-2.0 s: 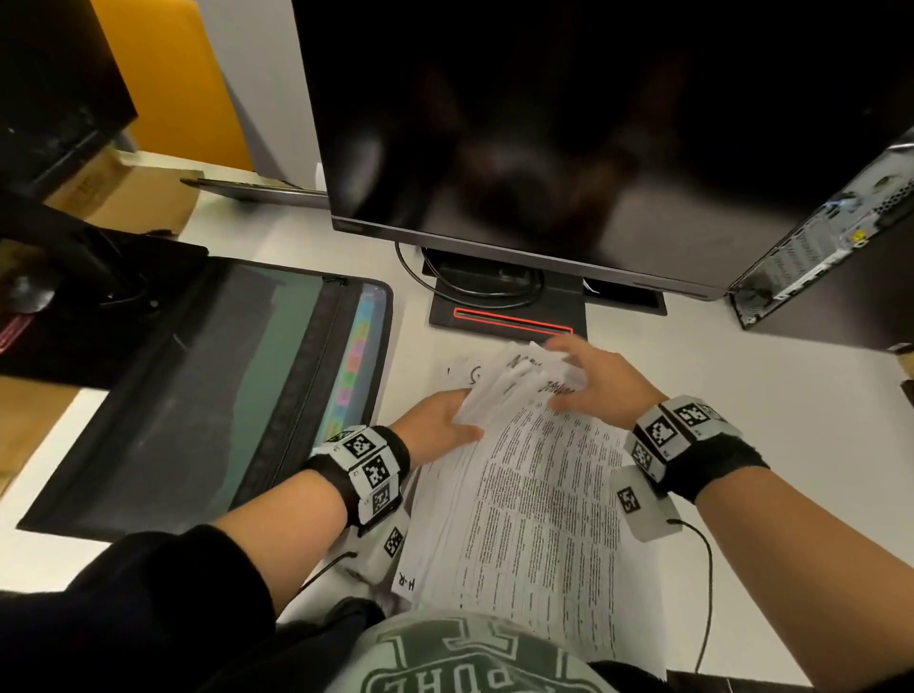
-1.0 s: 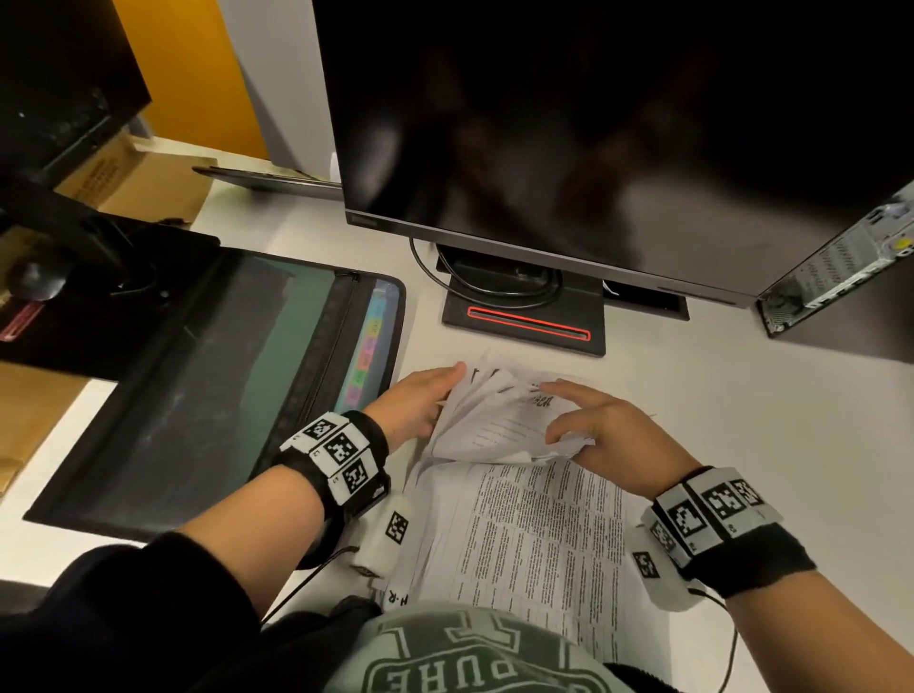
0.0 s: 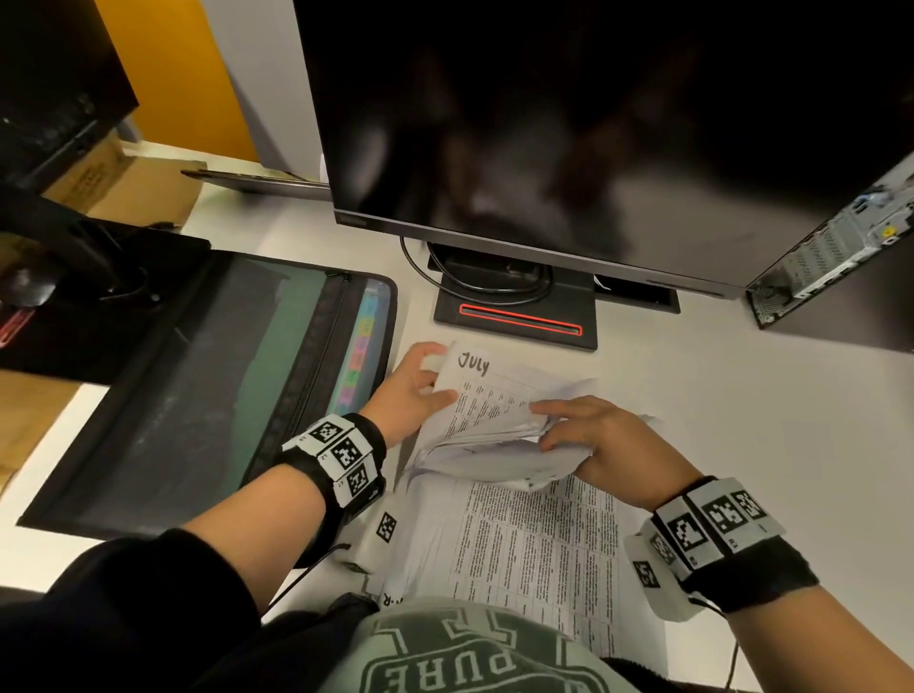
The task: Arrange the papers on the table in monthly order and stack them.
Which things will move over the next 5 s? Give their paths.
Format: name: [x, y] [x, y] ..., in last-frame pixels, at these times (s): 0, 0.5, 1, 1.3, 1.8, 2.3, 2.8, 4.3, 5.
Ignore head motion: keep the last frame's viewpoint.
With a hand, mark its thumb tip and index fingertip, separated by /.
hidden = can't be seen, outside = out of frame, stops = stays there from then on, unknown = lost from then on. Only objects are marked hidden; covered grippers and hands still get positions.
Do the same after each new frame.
stack of printed papers: [520, 517] [519, 518] [520, 517] [521, 515] [515, 517] [516, 522] [513, 539] [519, 502] [520, 506]
printed sheets labeled July: [488, 393] [491, 384] [489, 382] [487, 400] [465, 389] [310, 231] [430, 268] hidden hidden
left hand: [456, 393]/[455, 351] [467, 417]/[477, 428] [480, 426]/[467, 419] [464, 405]/[448, 409] [427, 395]/[414, 385] [236, 232]/[223, 200] [349, 261]/[337, 224] [449, 355]/[454, 360] [463, 400]/[462, 396]
right hand: [566, 468]/[537, 458] [568, 464]/[536, 451] [565, 462]/[536, 454] [562, 460]/[536, 453] [560, 440]/[536, 433] [535, 421]/[517, 414] [574, 464]/[547, 461] [559, 445]/[537, 434] [550, 458]/[531, 448]

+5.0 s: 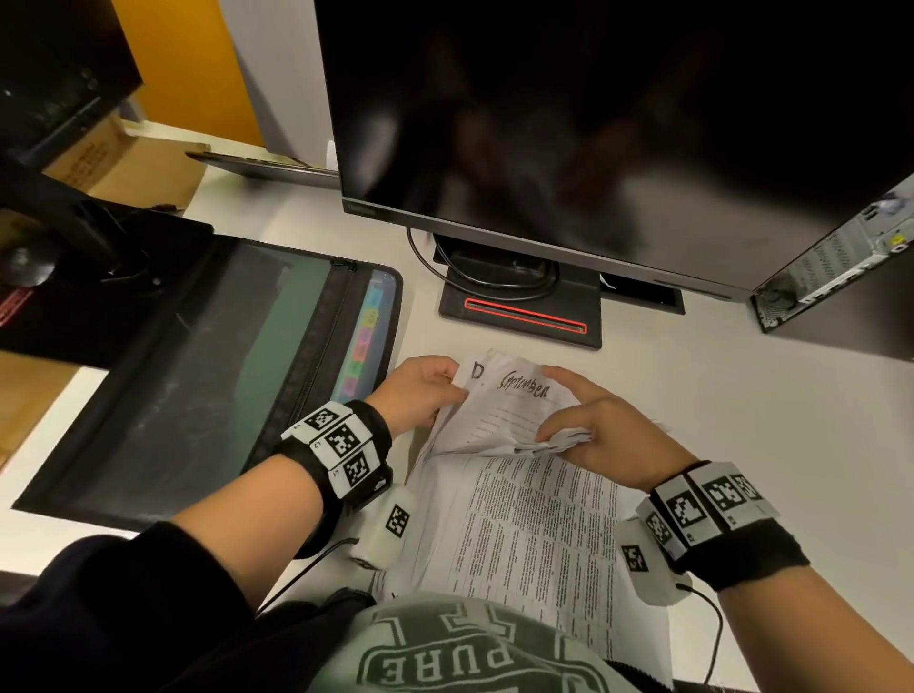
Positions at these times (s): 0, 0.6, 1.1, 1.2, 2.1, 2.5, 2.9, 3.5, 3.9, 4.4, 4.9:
stack of printed papers: [523, 503] [524, 508] [523, 505] [522, 505] [523, 504] [521, 506] [523, 507] [522, 508] [521, 513] [525, 510] [533, 587]
printed sheets labeled August: hidden hidden hidden hidden hidden hidden hidden [492, 389] [477, 384] [367, 263] [420, 256]
left hand: [468, 395]/[467, 391] [471, 397]/[446, 317] [461, 387]/[461, 383] [466, 400]/[463, 387] [464, 384]/[461, 356] [476, 405]/[464, 349] [467, 384]/[459, 351] [469, 399]/[462, 384] [431, 349]/[428, 349] [302, 225]/[294, 197] [328, 231]/[317, 190]
right hand: [554, 455]/[534, 445] [544, 461]/[524, 450] [544, 460]/[520, 446] [545, 459]/[521, 446] [547, 458]/[519, 446] [548, 455]/[520, 446] [549, 457]/[520, 446] [551, 458]/[521, 444] [550, 440]/[529, 436] [541, 433]/[517, 424] [621, 530]/[617, 542]

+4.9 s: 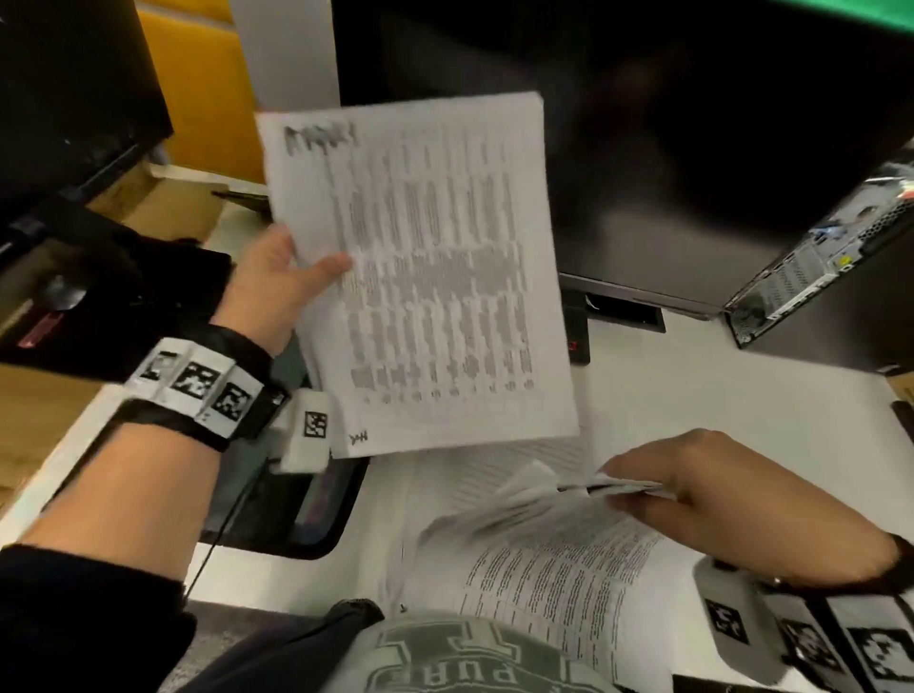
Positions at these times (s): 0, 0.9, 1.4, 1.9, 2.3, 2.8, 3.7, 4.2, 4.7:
stack of printed papers: [531, 557] [528, 521] [519, 517] stops
left hand: [347, 253]/[337, 219] [464, 379]/[471, 407] [467, 435]/[467, 431] [439, 409]/[460, 410] [456, 410]/[452, 396] [459, 424]/[452, 414] [448, 410]/[459, 376] [467, 414]/[481, 420] [451, 381]/[467, 355]
right hand: [607, 504]/[603, 512] [558, 422]/[560, 410] [526, 444]/[520, 421] [542, 455]/[524, 435] [539, 463]/[519, 436] [552, 461]/[535, 443] [558, 468]/[538, 449] [545, 437]/[537, 389] [558, 469]/[537, 451]

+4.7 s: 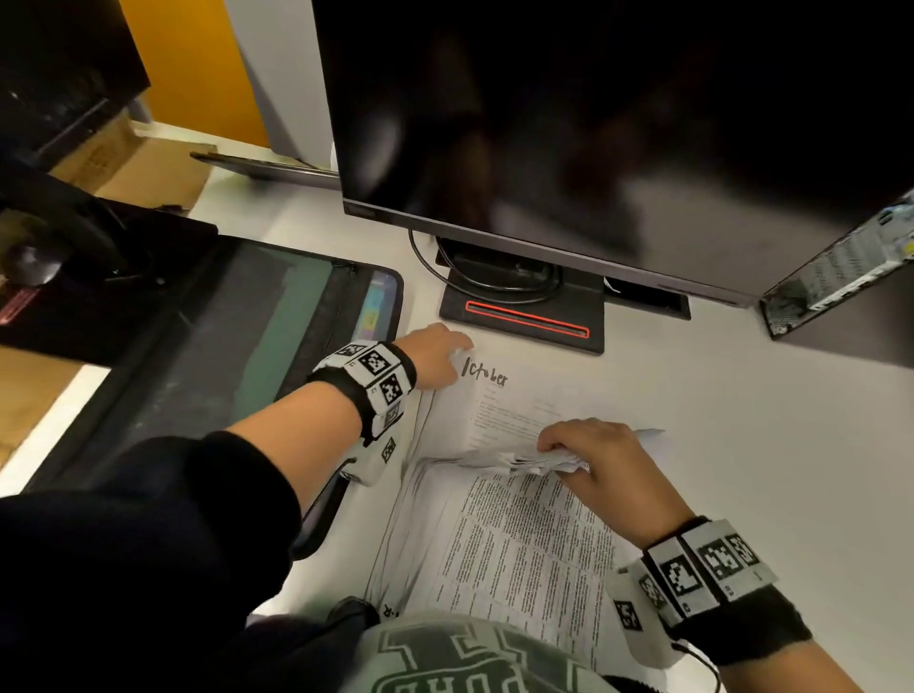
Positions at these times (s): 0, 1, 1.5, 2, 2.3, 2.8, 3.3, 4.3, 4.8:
stack of printed papers: [511, 520] [513, 514] [508, 515] [507, 520] [509, 518] [509, 519] [508, 506] [496, 471] [490, 467]
left hand: [449, 371]/[469, 342] [494, 390]/[491, 352] [459, 401]/[466, 369] [465, 382]/[457, 392] [479, 410]/[483, 427] [452, 388]/[455, 384] [432, 365]/[416, 377] [435, 447]/[421, 409] [426, 433]/[416, 417]
right hand: [561, 475]/[539, 456] [553, 456]/[532, 442] [550, 465]/[533, 444] [549, 476]/[533, 458] [553, 470]/[524, 444] [554, 485]/[536, 466] [518, 410]/[516, 361] [557, 483]/[592, 453] [578, 481]/[589, 483]

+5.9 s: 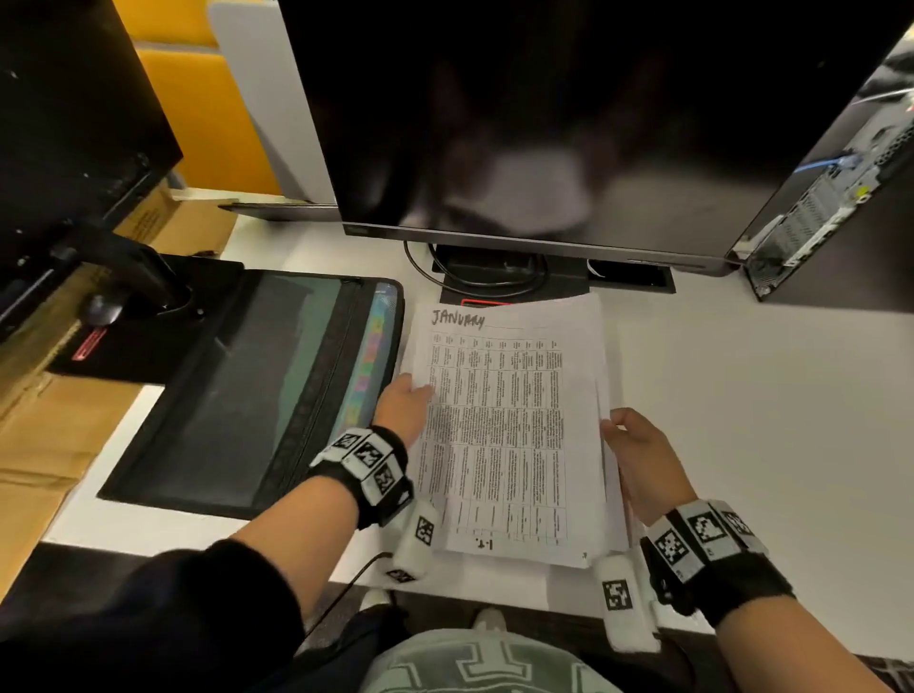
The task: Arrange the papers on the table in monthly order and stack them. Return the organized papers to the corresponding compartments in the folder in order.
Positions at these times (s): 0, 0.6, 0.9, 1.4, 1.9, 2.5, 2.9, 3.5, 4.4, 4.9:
black expanding folder with colored tabs: [269, 390] [269, 390] [276, 386] [280, 385] [265, 376] [266, 377] [269, 376] [253, 378] [264, 375] [265, 370]
printed sheets labeled January: [508, 429] [489, 433] [506, 434] [498, 391] [445, 377] [392, 334] [359, 363] [338, 346] stops
left hand: [427, 386]/[432, 385] [404, 411]/[398, 380] [364, 444]/[361, 411] [275, 410]/[303, 345] [277, 371]/[295, 349] [272, 347]/[305, 336] [287, 369]/[311, 334] [266, 402]/[303, 349] [251, 431]/[254, 386] [261, 389]/[270, 381]
right hand: [599, 420]/[590, 430] [538, 458]/[546, 431] [562, 444]/[559, 426] [554, 406]/[551, 391] [506, 395]/[501, 379] [447, 339]/[450, 327] [416, 373]/[416, 361] [382, 355]/[388, 330] [414, 348]/[415, 327] [393, 364]/[401, 334]

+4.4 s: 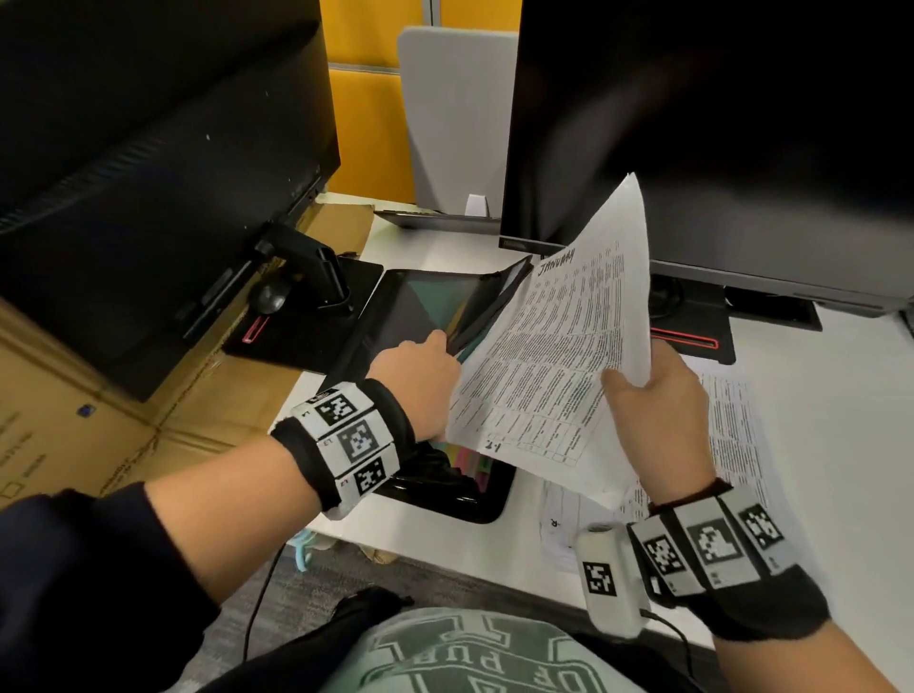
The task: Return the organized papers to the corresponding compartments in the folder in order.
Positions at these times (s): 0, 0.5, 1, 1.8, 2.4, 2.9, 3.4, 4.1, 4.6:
black expanding folder with colored tabs: [421, 374] [422, 370] [417, 373] [416, 378] [433, 389] [432, 397] [439, 392] [439, 381] [436, 380]
printed sheets labeled January: [554, 357] [556, 360] [520, 355] [484, 361] [498, 356] [507, 354] hidden hidden hidden
printed sheets labeled February: [707, 450] [707, 450] [707, 450] [707, 450] [691, 456] [716, 472] [741, 472] [702, 477] [692, 491]
left hand: [438, 427]/[437, 385] [447, 389]/[446, 382] [463, 389]/[470, 370] [461, 391]/[486, 352] [466, 403]/[488, 392] [481, 436]/[472, 391] [439, 421]/[465, 392] [451, 403]/[458, 404] [452, 408]/[458, 407]
right hand: [615, 366]/[613, 346] [596, 379]/[600, 352] [525, 374]/[524, 355] [468, 381]/[470, 395] [683, 478]/[760, 475] [715, 491]/[789, 461] [803, 471]/[792, 444] [744, 482]/[740, 472] [698, 486]/[734, 453]

